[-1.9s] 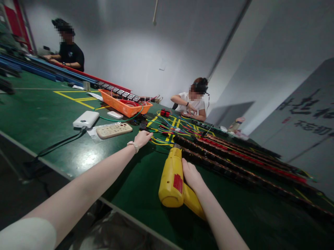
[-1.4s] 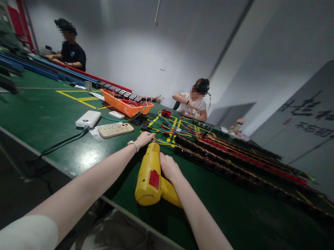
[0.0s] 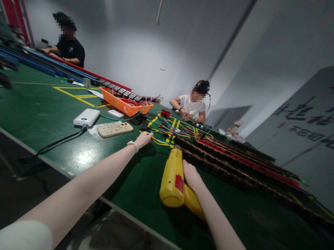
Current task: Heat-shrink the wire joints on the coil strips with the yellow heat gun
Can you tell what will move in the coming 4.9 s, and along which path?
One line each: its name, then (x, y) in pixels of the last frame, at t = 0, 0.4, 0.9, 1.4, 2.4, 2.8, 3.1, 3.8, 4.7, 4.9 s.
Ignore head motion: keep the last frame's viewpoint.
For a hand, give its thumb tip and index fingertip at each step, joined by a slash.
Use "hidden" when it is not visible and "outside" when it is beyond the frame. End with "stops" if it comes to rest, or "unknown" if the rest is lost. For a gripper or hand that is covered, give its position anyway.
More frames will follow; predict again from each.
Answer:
yellow heat gun: (174, 181) (155, 179) (147, 176) (160, 180) (164, 178) (148, 174) (146, 173) (167, 178) (164, 176) (159, 175)
right hand: (183, 163)/(180, 162) (165, 158)/(162, 160) (158, 153)/(156, 158) (170, 156)/(168, 166) (174, 159)/(171, 161) (159, 152)/(157, 158) (158, 151)/(155, 158) (178, 157)/(174, 163) (174, 161)/(171, 161) (169, 160)/(166, 160)

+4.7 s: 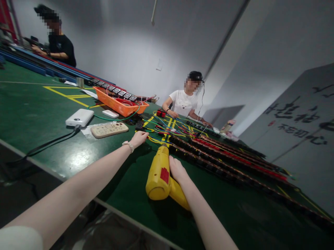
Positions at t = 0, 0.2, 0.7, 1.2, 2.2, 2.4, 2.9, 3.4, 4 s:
yellow heat gun: (160, 175) (154, 174) (146, 172) (141, 176) (163, 176) (170, 176) (162, 177) (146, 176) (146, 176)
right hand: (169, 160)/(166, 160) (164, 159)/(161, 159) (156, 156)/(154, 157) (153, 153)/(151, 159) (174, 156)/(170, 162) (182, 158)/(178, 159) (172, 159)/(169, 158) (158, 154)/(155, 158) (158, 153)/(155, 161)

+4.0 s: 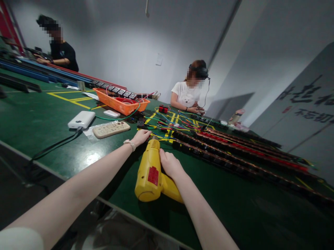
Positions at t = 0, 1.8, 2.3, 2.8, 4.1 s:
yellow heat gun: (150, 174) hidden hidden hidden (171, 175)
smartphone in beige case: (111, 128) (91, 105) (96, 107) (100, 104) (109, 115)
left hand: (152, 132)/(149, 139) (84, 104)/(103, 104) (84, 105)/(106, 107) (86, 102)/(108, 102) (99, 108)/(116, 114)

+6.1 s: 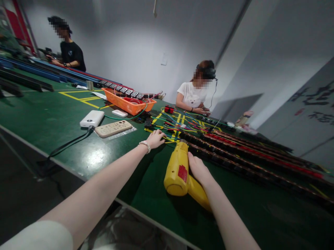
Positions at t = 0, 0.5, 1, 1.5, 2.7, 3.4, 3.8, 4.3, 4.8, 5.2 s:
yellow heat gun: (178, 172) (179, 172) (179, 171) (172, 171) (176, 168) (173, 169) (155, 162) (160, 164) (178, 169) (178, 169)
left hand: (165, 140)/(166, 138) (167, 137)/(165, 136) (164, 133)/(164, 132) (164, 132)/(164, 131) (163, 130)/(163, 132) stops
right hand: (189, 152)/(186, 160) (189, 155)/(186, 157) (189, 154)/(186, 158) (182, 154)/(179, 155) (188, 151)/(185, 154) (184, 152)/(181, 154) (167, 143)/(166, 150) (171, 144)/(169, 152) (189, 151)/(186, 156) (189, 154)/(186, 154)

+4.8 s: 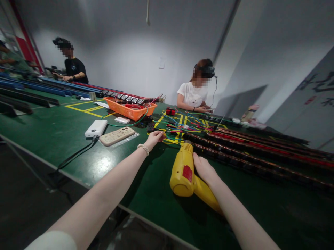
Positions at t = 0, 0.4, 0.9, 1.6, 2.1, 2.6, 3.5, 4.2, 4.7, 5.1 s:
yellow heat gun: (184, 172) (183, 172) (167, 167) (160, 165) (174, 169) (182, 172) (165, 167) (162, 167) (181, 172) (181, 174)
right hand: (193, 153)/(190, 158) (193, 156)/(190, 155) (177, 149)/(175, 154) (171, 145)/(169, 153) (184, 152)/(183, 154) (193, 156)/(190, 156) (176, 147)/(174, 154) (173, 146)/(172, 155) (192, 153)/(189, 157) (193, 155)/(188, 157)

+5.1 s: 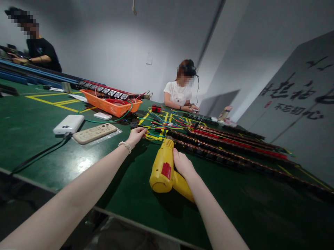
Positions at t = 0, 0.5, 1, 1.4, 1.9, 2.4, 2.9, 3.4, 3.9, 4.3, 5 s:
yellow heat gun: (163, 169) (164, 168) (151, 164) (141, 163) (143, 163) (164, 166) (171, 170) (172, 172) (171, 169) (165, 162) (146, 157)
left hand: (148, 130)/(148, 131) (148, 130)/(148, 131) (148, 130)/(148, 131) (147, 130)/(147, 130) (148, 130)/(148, 130) (148, 130)/(148, 131) (150, 132)/(149, 135) (153, 136)/(150, 136) (152, 134)/(150, 134) (151, 129)/(150, 130) (148, 128)/(150, 129)
right hand: (174, 151)/(171, 152) (173, 154)/(171, 153) (162, 148)/(159, 150) (153, 142)/(151, 149) (154, 142)/(153, 149) (173, 149)/(171, 153) (180, 160)/(175, 165) (180, 167)/(176, 164) (180, 160)/(179, 161) (172, 155)/(171, 156) (156, 150)/(156, 150)

